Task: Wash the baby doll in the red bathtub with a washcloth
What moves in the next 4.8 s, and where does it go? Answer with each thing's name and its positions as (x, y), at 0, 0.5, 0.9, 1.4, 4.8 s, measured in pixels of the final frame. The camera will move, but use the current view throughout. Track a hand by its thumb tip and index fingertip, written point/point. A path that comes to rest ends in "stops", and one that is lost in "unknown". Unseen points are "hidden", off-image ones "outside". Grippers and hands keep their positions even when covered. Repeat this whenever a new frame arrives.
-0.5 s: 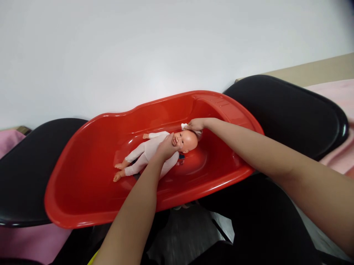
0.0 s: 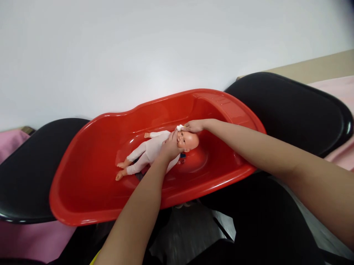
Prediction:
white patterned washcloth: (181, 128) (200, 135) (191, 137) (192, 143) (192, 127)
right hand: (179, 132)/(183, 134) (185, 130)/(197, 132) (180, 129)/(187, 131) (185, 138)/(190, 138) (187, 126)/(189, 127)

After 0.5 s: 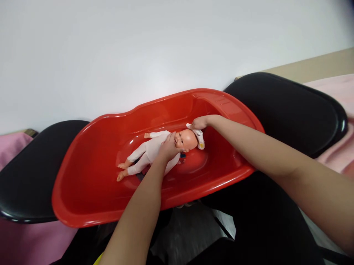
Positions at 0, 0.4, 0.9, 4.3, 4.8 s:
white patterned washcloth: (199, 135) (190, 137) (191, 143) (191, 127) (193, 138)
right hand: (184, 130)/(196, 132) (179, 130)/(186, 132) (184, 139)/(189, 139) (186, 127)/(188, 128) unknown

